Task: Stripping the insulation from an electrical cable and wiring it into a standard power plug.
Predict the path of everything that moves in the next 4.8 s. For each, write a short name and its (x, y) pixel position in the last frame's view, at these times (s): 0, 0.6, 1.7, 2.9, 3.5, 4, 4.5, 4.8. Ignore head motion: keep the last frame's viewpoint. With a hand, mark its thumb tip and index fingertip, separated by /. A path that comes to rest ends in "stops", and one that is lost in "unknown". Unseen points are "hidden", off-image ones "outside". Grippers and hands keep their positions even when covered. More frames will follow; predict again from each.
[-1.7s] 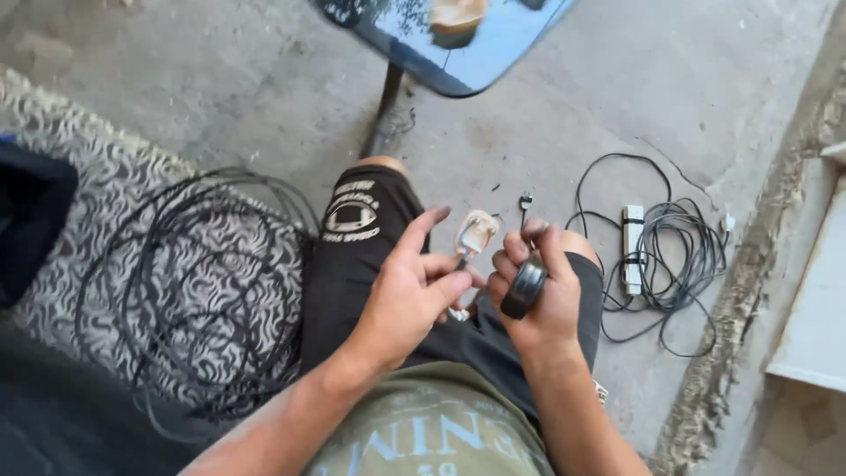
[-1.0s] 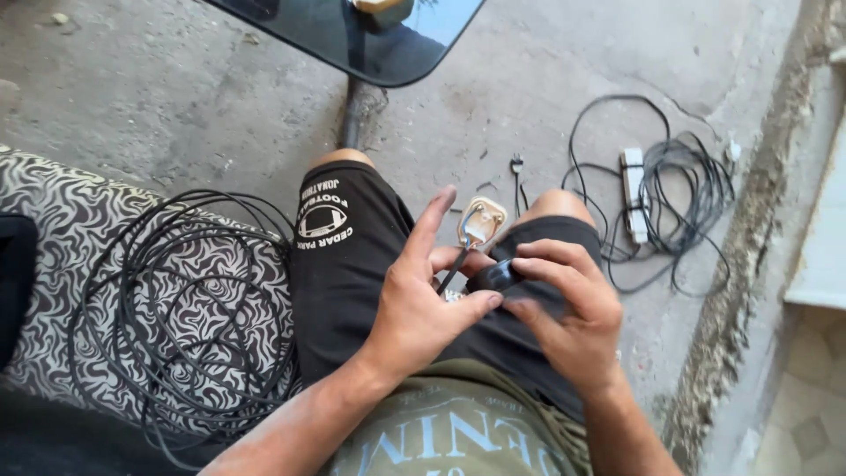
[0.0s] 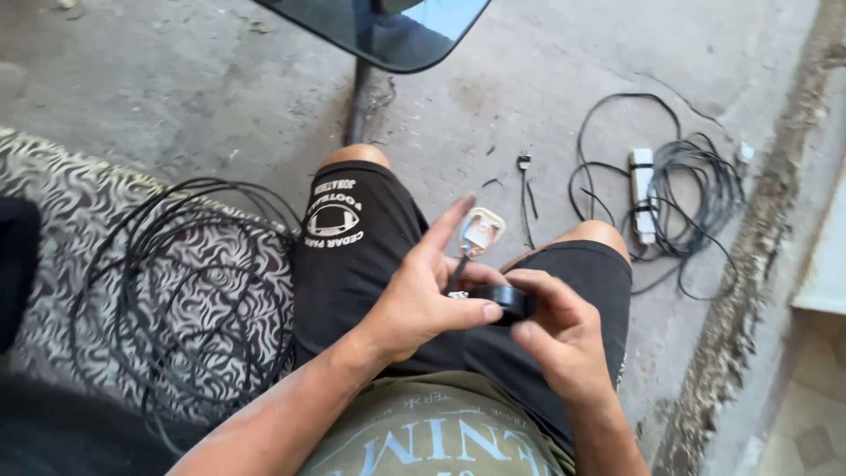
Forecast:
beige power plug on black cable: (481, 229) (494, 266) (518, 266) (528, 268) (513, 240) (521, 244) (523, 254) (529, 259)
roll of black electrical tape: (504, 301) (537, 288) (545, 264) (557, 272) (568, 281) (550, 254) (522, 292) (523, 292)
left hand: (496, 309)/(470, 199) (471, 297)/(466, 249) (484, 286)/(494, 282) (493, 298)/(498, 289) (483, 272)/(488, 262) (489, 279)/(495, 273) (493, 286)/(501, 273) (498, 294)/(510, 283)
right hand: (522, 323)/(518, 277) (545, 301)/(543, 281) (549, 276)/(539, 266) (516, 288)/(550, 286) (591, 290)/(564, 290) (576, 258)/(533, 238) (529, 301)/(512, 309) (526, 297)/(516, 314)

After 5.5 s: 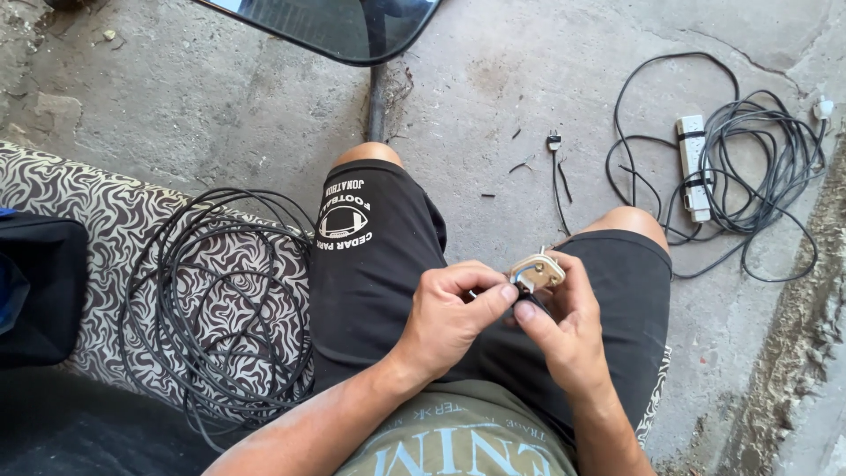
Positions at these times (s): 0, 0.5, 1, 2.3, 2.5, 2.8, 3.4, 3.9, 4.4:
beige power plug on black cable: (537, 272) (527, 258) (438, 283) stops
roll of black electrical tape: (531, 301) (514, 307) (519, 279) (393, 223) (393, 214) (402, 230) (414, 280) (421, 314) (373, 310)
strip of black electrical tape: hidden hidden hidden hidden (420, 193) (426, 205) (539, 137) (652, 99) (569, 171)
left hand: (513, 290)/(515, 298) (502, 279)/(504, 286) (438, 286)/(433, 276) (446, 256)/(424, 190) (439, 240)/(423, 171) (417, 247)/(435, 210) (442, 288)/(458, 284) (435, 328)/(454, 328) (384, 304)/(405, 312)
right hand: (519, 305)/(531, 269) (501, 335)/(502, 276) (514, 314)/(519, 259) (410, 164)/(402, 164) (415, 172)/(411, 170) (428, 154)/(425, 157) outside outside unknown

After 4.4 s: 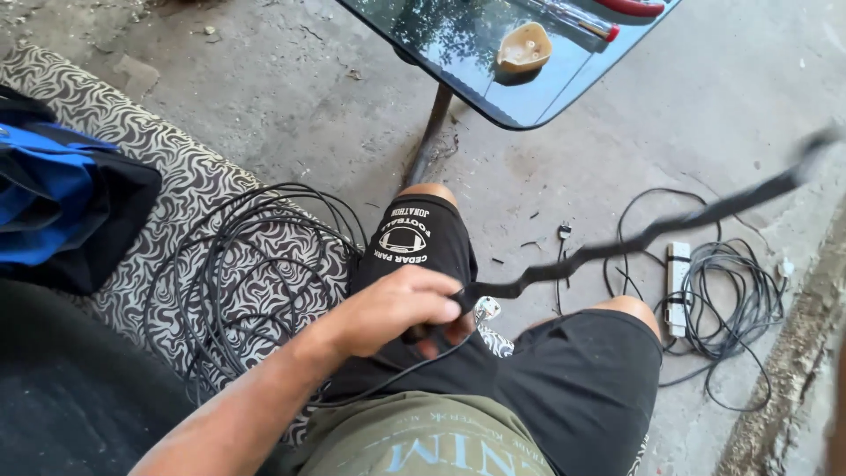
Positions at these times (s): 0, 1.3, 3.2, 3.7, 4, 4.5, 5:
beige power plug on black cable: (486, 308) (486, 308) (486, 308) (486, 308) (486, 308) (497, 309) (536, 292)
roll of black electrical tape: (447, 312) (485, 313) hidden hidden hidden hidden hidden
strip of black electrical tape: (641, 241) (619, 237) hidden hidden hidden (556, 356) (621, 437)
left hand: (461, 309)/(472, 322) (519, 292)/(522, 308) (264, 272)/(339, 184) outside (398, 18)/outside (483, 342)/(467, 321) (521, 319)/(528, 323)

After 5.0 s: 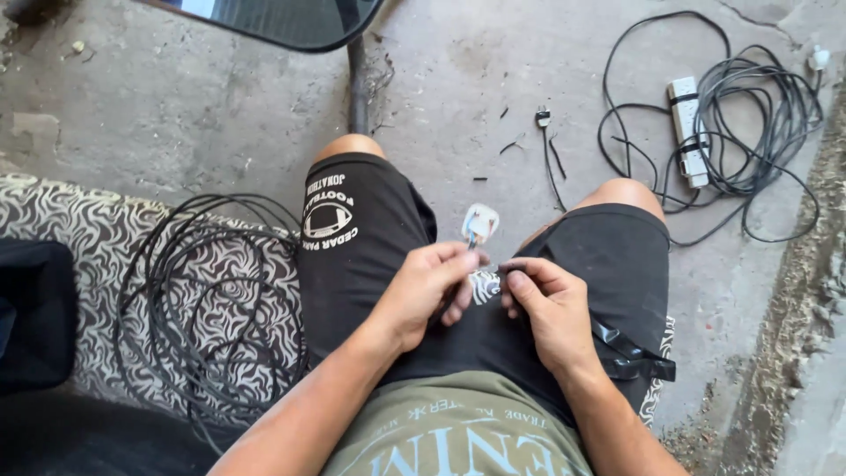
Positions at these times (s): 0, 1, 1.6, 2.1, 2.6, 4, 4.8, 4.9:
beige power plug on black cable: (480, 222) (498, 243) (494, 240) (489, 237) (489, 242) (496, 255) (506, 261) (506, 262)
left hand: (472, 258)/(486, 257) (485, 273)/(497, 267) (483, 258)/(484, 288) (476, 253)/(479, 287) (477, 257)/(480, 291) (478, 268)/(473, 304) (480, 279)/(484, 278) (482, 280)/(489, 280)
right hand: (511, 273)/(504, 266) (503, 266)/(511, 254) (495, 273)/(508, 263) (508, 272)/(514, 267) (489, 274)/(493, 264) (495, 273)/(496, 266) (488, 277)/(495, 267) (487, 280)/(494, 268)

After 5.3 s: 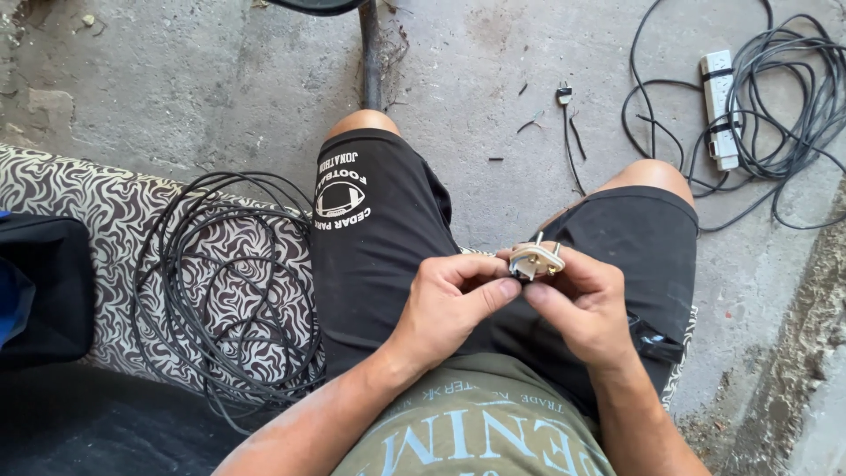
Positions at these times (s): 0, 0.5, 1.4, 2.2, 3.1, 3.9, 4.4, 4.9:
beige power plug on black cable: (534, 260) (534, 262) (515, 237) (545, 280) (545, 303) (510, 298) (493, 232) (508, 215)
strip of black electrical tape: (648, 337) (655, 338) (635, 332) (624, 326) (612, 319) (482, 311) (616, 340) (580, 325)
left hand: (519, 280)/(517, 272) (514, 279)/(512, 272) (499, 263)/(500, 257) (516, 302)/(510, 305) (522, 327)/(513, 325) (520, 318)/(504, 319) (468, 262)/(475, 250) (486, 260)/(485, 244)
right hand: (523, 284)/(519, 252) (559, 275)/(521, 236) (516, 275)/(511, 231) (517, 277)/(513, 276) (509, 278)/(500, 272) (483, 326)/(463, 300) (640, 368)/(643, 305) (758, 354)/(775, 296)

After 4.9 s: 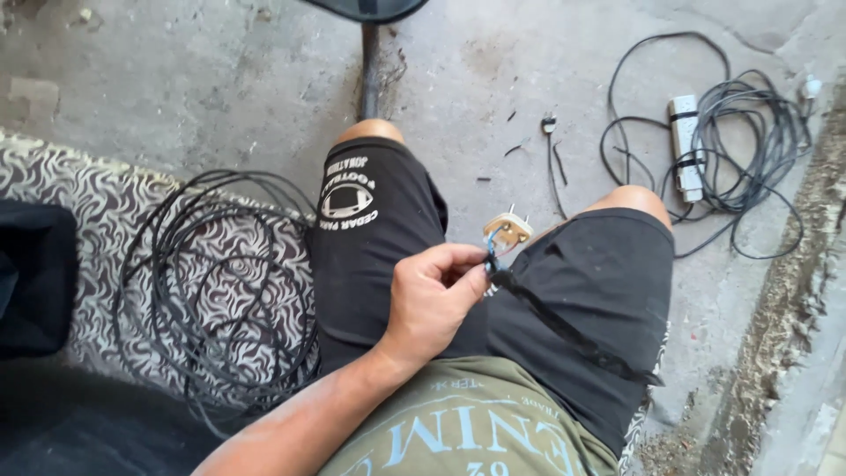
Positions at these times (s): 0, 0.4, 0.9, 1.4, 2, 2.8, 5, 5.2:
beige power plug on black cable: (506, 230) (493, 238) (498, 239) (520, 266) (525, 265) (547, 311) (551, 375) (550, 388)
strip of black electrical tape: (571, 333) (503, 289) (495, 272) (510, 297) (506, 298) (519, 328) (638, 260) (596, 241)
left hand: (485, 271)/(484, 256) (473, 276)/(476, 267) (479, 272)/(481, 266) (495, 297)/(497, 283) (498, 297)/(498, 287) (515, 335)/(511, 330) (515, 387)/(518, 384) (520, 392)/(515, 391)
right hand: (728, 360)/(741, 308) (492, 308)/(530, 287) (509, 284)/(509, 281) (513, 306)/(513, 308) (507, 295)/(503, 295) (514, 331)/(515, 312) unknown

